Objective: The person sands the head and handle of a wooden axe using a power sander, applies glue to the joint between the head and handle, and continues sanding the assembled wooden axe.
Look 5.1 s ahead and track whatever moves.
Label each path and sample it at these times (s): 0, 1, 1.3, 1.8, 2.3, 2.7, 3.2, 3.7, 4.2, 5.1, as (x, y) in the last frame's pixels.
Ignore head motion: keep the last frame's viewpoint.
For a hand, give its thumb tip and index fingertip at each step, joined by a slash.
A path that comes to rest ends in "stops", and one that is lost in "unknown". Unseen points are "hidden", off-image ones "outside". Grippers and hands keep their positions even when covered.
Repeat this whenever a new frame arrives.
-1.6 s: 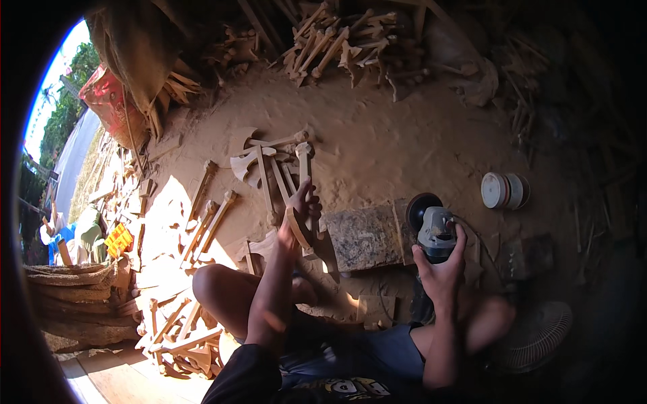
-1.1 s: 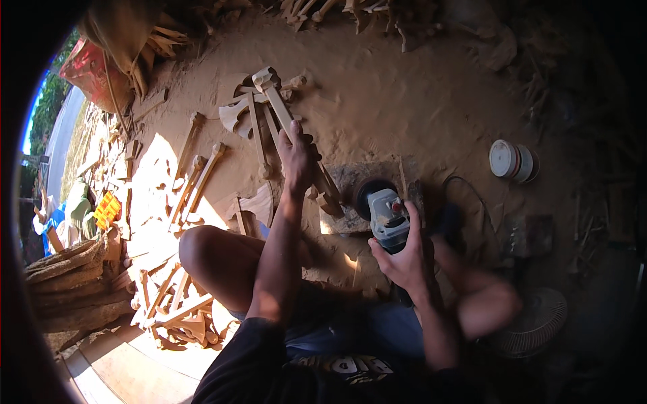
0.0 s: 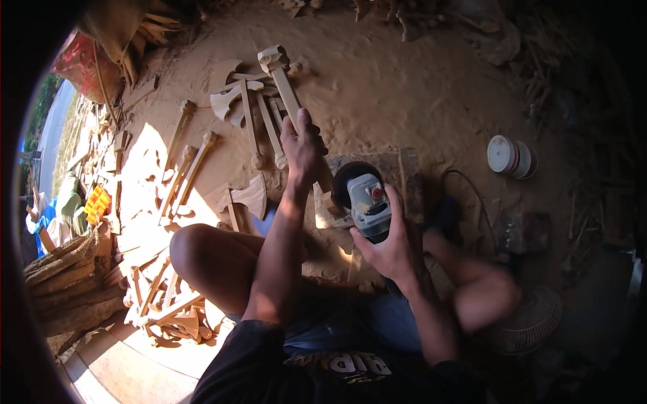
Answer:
wooden axe: (303, 131) (285, 155) (287, 155) (290, 156) (290, 154) (289, 151) (353, 147) (320, 145) (305, 144) (322, 152)
handheld power sander: (371, 212) (401, 217) (403, 216) (404, 214) (407, 215) (413, 213) (456, 215) (423, 220) (373, 208) (393, 204)
left hand: (303, 110)/(309, 121) (293, 142)/(287, 145) (297, 142)/(291, 146) (300, 142)/(293, 146) (297, 141)/(292, 144) (295, 136)/(292, 139) (360, 156)/(355, 156) (287, 139)/(289, 125) (295, 151)/(295, 136) (288, 145)/(288, 133)
right hand: (358, 231)/(390, 183) (382, 228)/(423, 189) (385, 228)/(425, 190) (388, 227)/(428, 190) (387, 227)/(429, 191) (394, 225)/(436, 192) (439, 219)/(480, 199) (416, 215)/(434, 185) (360, 202)/(380, 167) (385, 192)/(408, 184)

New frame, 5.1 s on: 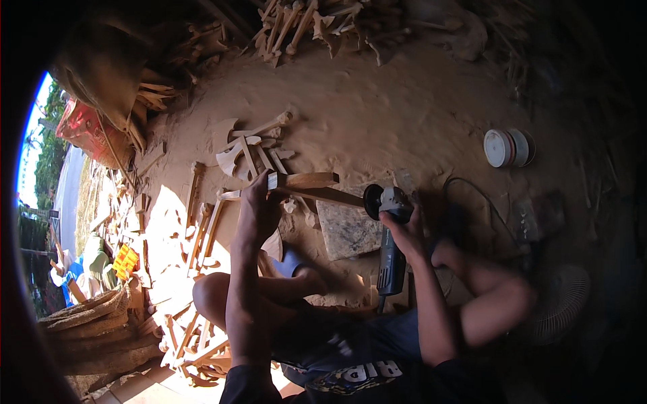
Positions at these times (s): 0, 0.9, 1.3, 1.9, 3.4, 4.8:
wooden axe: (311, 191) (321, 175) (319, 180) (319, 177) (322, 160) (297, 181)
handheld power sander: (393, 224) (415, 229) (400, 230) (395, 227) (397, 227) (391, 227)
left hand: (282, 191)/(280, 181) (325, 185)/(300, 150) (317, 184)/(297, 162) (316, 180)/(298, 157) (305, 158)/(289, 119) (274, 155)/(277, 162)
right hand: (382, 215)/(405, 202) (406, 222)/(430, 210) (389, 226)/(415, 208) (382, 225)/(412, 207) (385, 225)/(415, 206) (378, 227)/(408, 208)

